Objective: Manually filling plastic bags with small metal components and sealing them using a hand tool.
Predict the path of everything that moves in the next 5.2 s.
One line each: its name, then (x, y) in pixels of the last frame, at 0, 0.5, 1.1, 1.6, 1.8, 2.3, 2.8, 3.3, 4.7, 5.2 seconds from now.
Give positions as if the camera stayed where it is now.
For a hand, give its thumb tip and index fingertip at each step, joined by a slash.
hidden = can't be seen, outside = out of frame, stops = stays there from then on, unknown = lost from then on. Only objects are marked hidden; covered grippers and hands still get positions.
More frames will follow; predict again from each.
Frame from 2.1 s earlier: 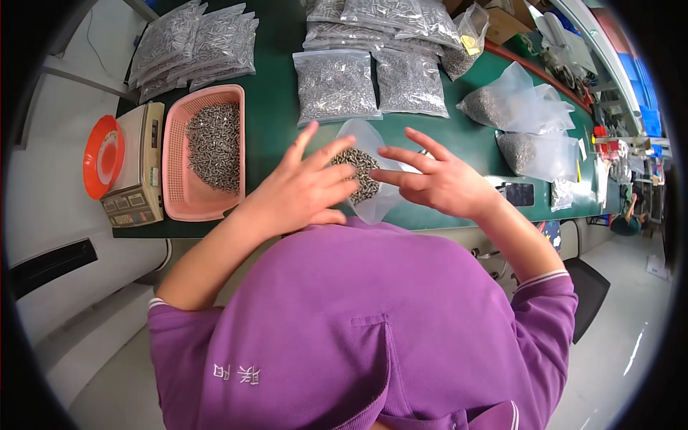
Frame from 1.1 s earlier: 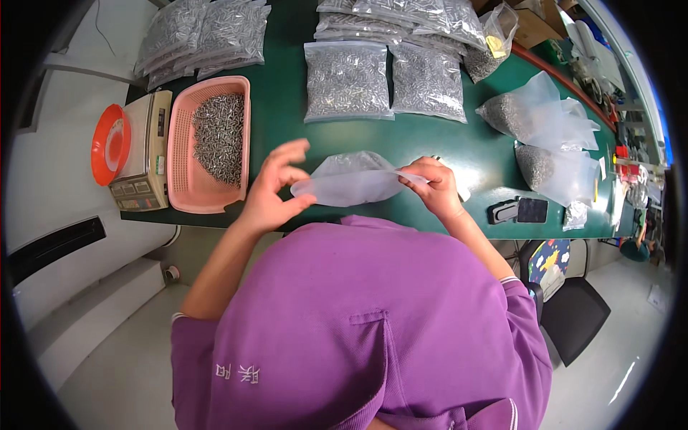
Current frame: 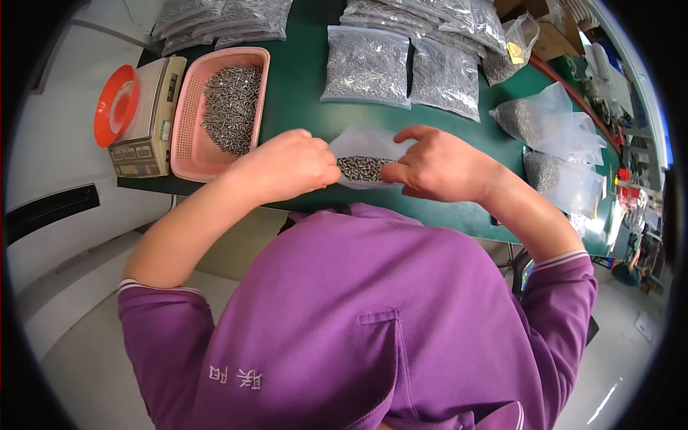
clear plastic bag of metal parts: (363, 161) (370, 165) (373, 169) (380, 169) (376, 169) (372, 171) (367, 189) (363, 194) (362, 191) (365, 188)
left hand: (314, 188)/(317, 177) (317, 170)/(305, 160) (321, 181)/(310, 171) (319, 178)/(309, 173) (319, 178)/(306, 172) (336, 180)/(348, 162) (330, 206)/(334, 196) (318, 178)/(322, 184) (318, 170)/(325, 166) (317, 173)/(319, 168)
right hand: (413, 184)/(395, 176) (434, 183)/(438, 181) (444, 192)/(413, 173) (425, 206)/(431, 146) (416, 189)/(415, 173) (418, 184)/(418, 174) (405, 219)/(402, 213) (410, 189)/(402, 191) (408, 187)/(407, 179) (412, 192)/(412, 181)

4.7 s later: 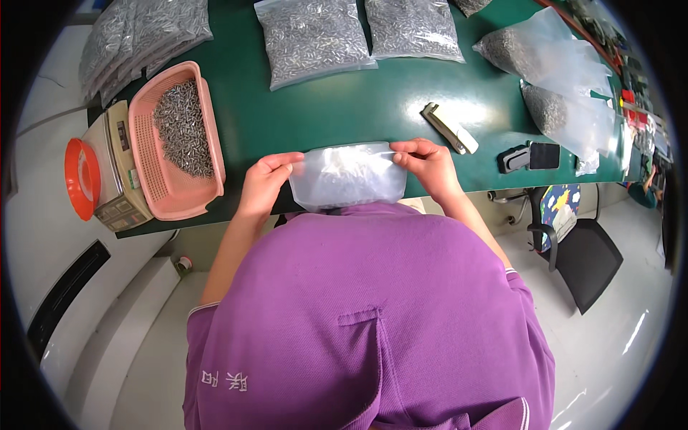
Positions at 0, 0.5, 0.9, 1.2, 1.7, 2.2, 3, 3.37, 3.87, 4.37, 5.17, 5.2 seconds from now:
clear plastic bag of metal parts: (346, 175) (347, 174) (346, 173) (345, 174) (346, 171) (343, 173) (343, 174) (345, 174) (346, 171) (350, 170) (358, 177) (360, 177)
left hand: (292, 167)/(299, 159) (290, 172)/(292, 165) (294, 179)/(292, 169) (293, 171)/(289, 173) (292, 162)/(294, 173) (288, 163)/(293, 173) (288, 182)/(296, 171) (294, 181)/(297, 170) (288, 176)/(300, 177) (311, 176)/(311, 168) (372, 171)/(374, 170) (374, 171)/(376, 170)
right hand: (396, 157)/(393, 147) (401, 164)/(398, 152) (402, 162)/(403, 156) (398, 153)/(402, 155) (402, 148)/(394, 148) (401, 163)/(401, 158) (397, 159)/(397, 159) (405, 166)/(405, 170) (399, 158)/(399, 167) (400, 162)/(397, 168) (462, 123)/(471, 114) (452, 131)/(466, 117)

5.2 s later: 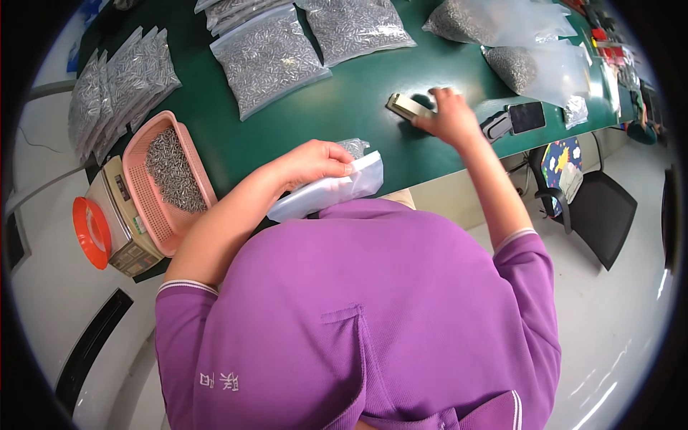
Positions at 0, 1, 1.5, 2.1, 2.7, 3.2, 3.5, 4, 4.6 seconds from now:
clear plastic bag of metal parts: (339, 182) (337, 189) (337, 186) (333, 189) (326, 188) (318, 187) (315, 191) (317, 190) (326, 177)
beige stapler: (414, 112) (365, 118) (344, 122) (338, 121) (312, 131) (316, 130) (287, 137) (276, 143) (420, 103)
left hand: (350, 172)/(353, 171) (359, 168)/(359, 164) (335, 172)/(344, 142) (327, 167)/(322, 128) (307, 176)/(304, 151) (290, 188)/(287, 167) (283, 183)/(279, 172) (283, 182)/(277, 177) (290, 189)/(288, 185)
right hand: (423, 116)/(434, 98) (355, 120)/(371, 111) (337, 126)/(357, 116) (326, 121)/(343, 110) (299, 135)/(322, 128) (299, 129)/(317, 125) (270, 141)/(297, 135) (257, 145)/(284, 143) (404, 103)/(421, 93)

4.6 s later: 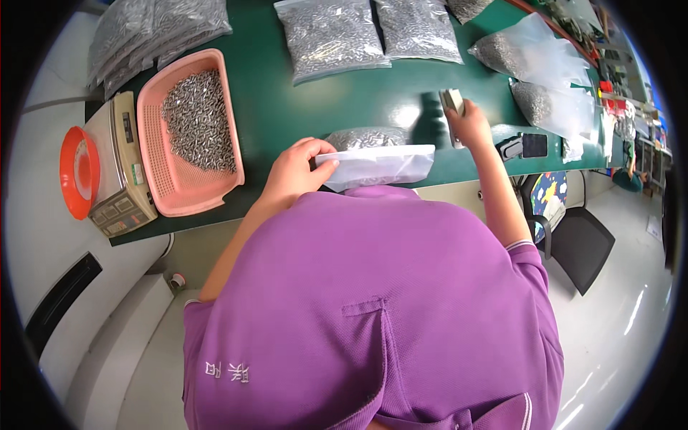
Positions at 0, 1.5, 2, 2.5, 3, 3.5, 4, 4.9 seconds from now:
clear plastic bag of metal parts: (373, 157) (352, 110) (394, 77) (405, 24) (413, 22) (409, 18) (419, 21) (420, 28)
beige stapler: (454, 113) (460, 127) stops
left hand: (333, 161)/(330, 157) (345, 129)/(333, 111) (382, 88)/(366, 69) (394, 23)/(358, 13) (400, 36)/(368, 15) (408, 34)/(377, 2) (405, 40)/(376, 8) (508, 50)/(504, 42)
right hand: (443, 109)/(456, 104) (371, 129)/(374, 106) (416, 74)/(421, 64) (424, 22)/(441, 27) (438, 32)/(446, 30) (435, 18)/(438, 35) (446, 33)/(450, 36) (546, 58)/(541, 52)

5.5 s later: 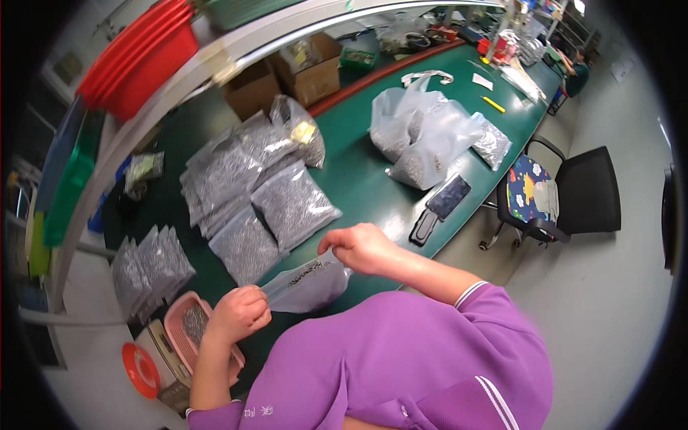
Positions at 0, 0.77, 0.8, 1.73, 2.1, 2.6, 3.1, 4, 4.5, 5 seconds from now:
clear plastic bag of metal parts: (308, 284) (288, 313) (287, 313) (297, 310) (299, 308) (289, 291) (302, 320) (318, 324) stops
left hand: (269, 307)/(261, 307) (265, 341)/(256, 342) (267, 342)/(256, 343) (273, 334)/(257, 336) (284, 323)/(278, 308) (264, 302)/(264, 301) (293, 355)/(294, 345) (286, 334)/(292, 340) (283, 329)/(290, 332) (277, 329)/(279, 324)
right hand: (339, 250)/(325, 247) (326, 294)/(320, 291) (326, 293)/(320, 290) (326, 299)/(322, 295) (323, 292)/(324, 290) (310, 274)/(315, 273) (337, 323)/(331, 318) (338, 302)/(342, 308) (334, 291)/(339, 298) (337, 296)/(333, 292)

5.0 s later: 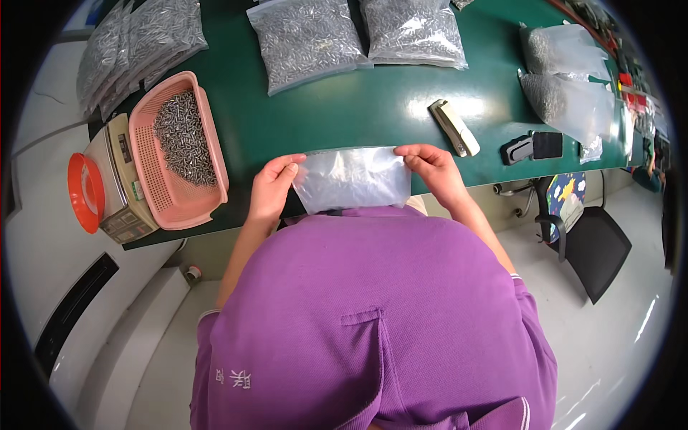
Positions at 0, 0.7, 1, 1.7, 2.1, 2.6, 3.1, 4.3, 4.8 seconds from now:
beige stapler: (455, 128) (455, 128) (455, 128) (455, 128) (455, 128) (455, 128) (455, 128) (455, 128) (460, 113)
left hand: (294, 165)/(299, 158) (292, 171)/(298, 164) (296, 178)/(295, 169) (296, 165)/(297, 162) (291, 170)/(298, 167) (285, 184)/(292, 174) (294, 180)/(305, 181) (361, 182)/(371, 173) (358, 180)/(372, 175)
right hand: (403, 159)/(399, 150) (404, 161)/(405, 155) (405, 159)/(407, 155) (407, 168)/(400, 159) (407, 165)/(406, 160) (402, 163)/(402, 164) (406, 164)/(406, 174) (450, 139)/(450, 138) (450, 110)/(473, 101)

